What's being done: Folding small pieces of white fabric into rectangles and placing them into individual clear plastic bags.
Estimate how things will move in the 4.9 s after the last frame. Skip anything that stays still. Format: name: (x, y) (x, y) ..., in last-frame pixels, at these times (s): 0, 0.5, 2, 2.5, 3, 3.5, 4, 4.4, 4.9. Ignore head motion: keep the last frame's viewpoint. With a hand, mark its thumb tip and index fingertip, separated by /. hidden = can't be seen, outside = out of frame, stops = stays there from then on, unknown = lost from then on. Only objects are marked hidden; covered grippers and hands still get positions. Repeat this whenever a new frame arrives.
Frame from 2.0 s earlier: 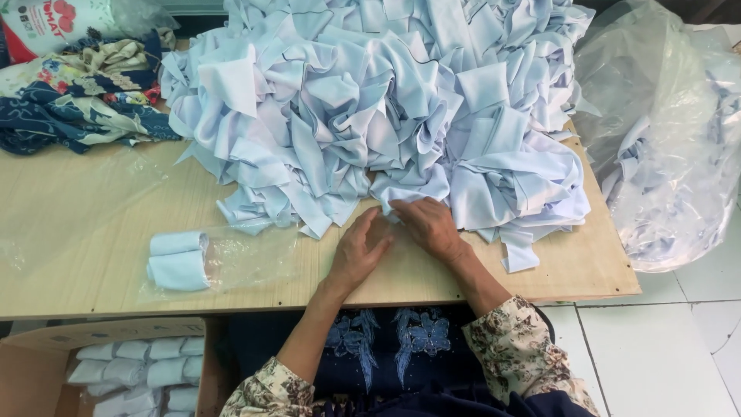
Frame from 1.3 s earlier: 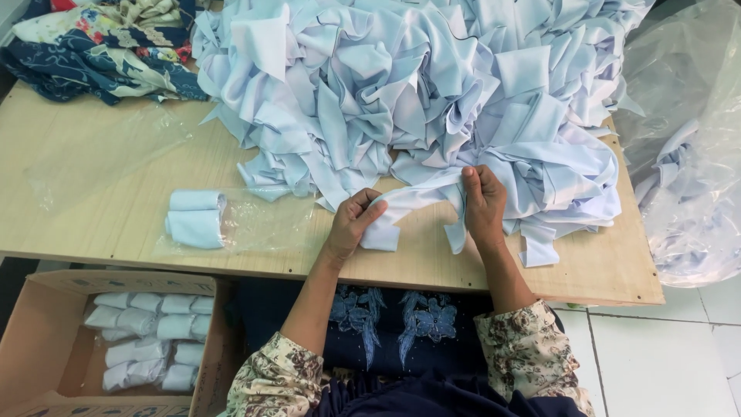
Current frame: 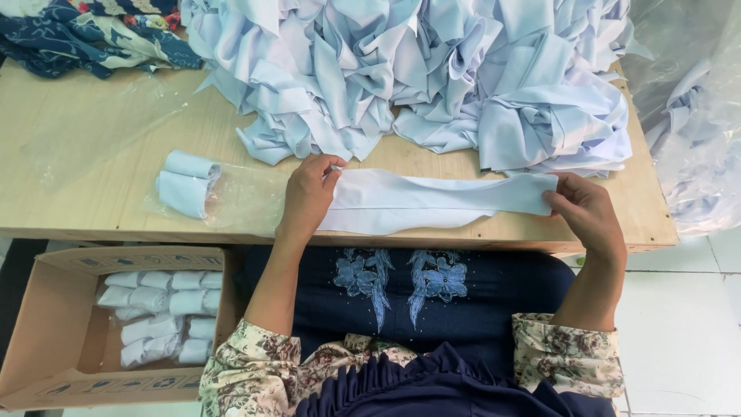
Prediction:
left hand: (336, 173)/(342, 165) (419, 217)/(420, 203) (381, 209)/(385, 204) (380, 208)/(385, 203) (387, 238)/(387, 223) (375, 239)/(381, 234) (359, 220)/(361, 214) (360, 201)/(358, 197) (353, 199)/(354, 195)
right hand: (548, 194)/(539, 184) (558, 177)/(557, 165) (500, 187)/(508, 177) (502, 183)/(503, 180) (490, 216)/(491, 201) (495, 240)/(490, 232) (502, 215)/(502, 220) (495, 200)/(499, 199) (472, 193)/(485, 177)

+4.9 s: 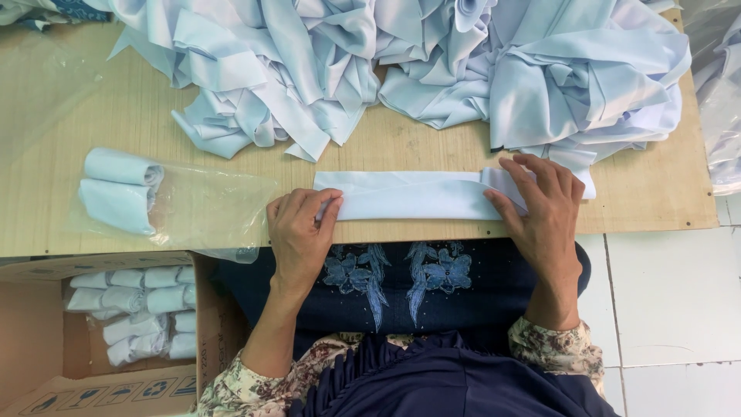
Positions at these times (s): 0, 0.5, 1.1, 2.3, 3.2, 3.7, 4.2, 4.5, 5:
white fabric strip: (423, 196) (421, 197) (424, 198) (471, 200) (476, 203) (478, 199) (455, 197) (467, 198) (467, 197)
left hand: (337, 201)/(337, 195) (337, 200)/(337, 194) (337, 204)/(321, 200) (391, 214)/(382, 188) (391, 217)/(387, 194) (400, 220)/(406, 196) (402, 216)/(405, 196) (402, 214)/(405, 200) (402, 210)/(407, 203)
right hand: (487, 186)/(503, 164) (483, 181)/(487, 180) (485, 182)/(487, 174) (415, 193)/(393, 188) (414, 207)/(393, 213) (437, 193)/(416, 184) (463, 202)/(442, 200) (522, 228)/(537, 205) (541, 204)/(539, 195)

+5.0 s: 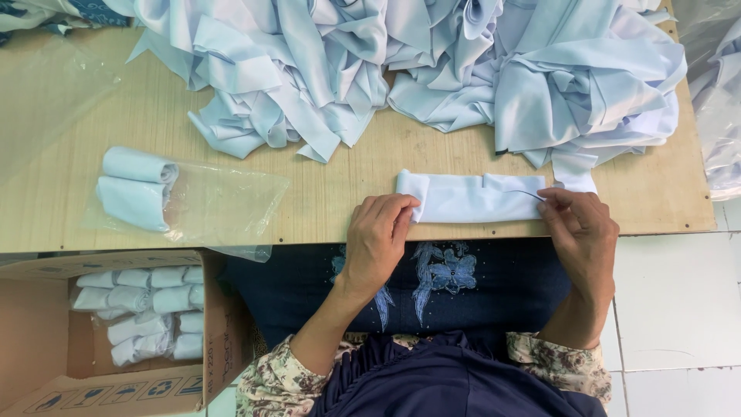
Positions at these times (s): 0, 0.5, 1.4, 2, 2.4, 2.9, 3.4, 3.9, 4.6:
left hand: (409, 210)/(414, 204) (409, 212)/(405, 199) (395, 184)/(394, 166) (409, 185)/(425, 179) (409, 184)/(405, 159) (413, 181)/(425, 170) (426, 190)/(426, 170) (433, 191)/(434, 176) (444, 196)/(448, 184)
right hand: (543, 205)/(542, 197) (534, 200)/(517, 200) (522, 227)/(502, 217) (499, 233)/(483, 223) (498, 232)/(483, 223) (493, 230)/(479, 218) (491, 229)/(479, 217) (488, 229)/(476, 211) (459, 214)/(459, 192)

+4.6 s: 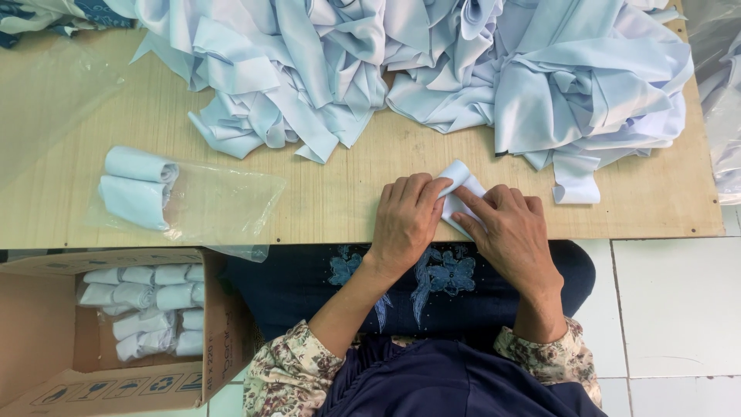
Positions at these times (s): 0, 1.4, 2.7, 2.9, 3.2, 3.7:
white fabric strip: (461, 197) (443, 197) (439, 202) (441, 201) (439, 203) (436, 195)
left hand: (443, 195)/(446, 183) (436, 192)/(438, 176) (428, 200)/(436, 174) (430, 202)/(437, 167) (426, 203)/(435, 170) (418, 209)/(399, 201)
right hand: (457, 213)/(458, 191) (458, 174)/(454, 156) (438, 192)/(436, 168) (437, 196)/(434, 177) (437, 203)/(434, 187) (440, 189)/(438, 172)

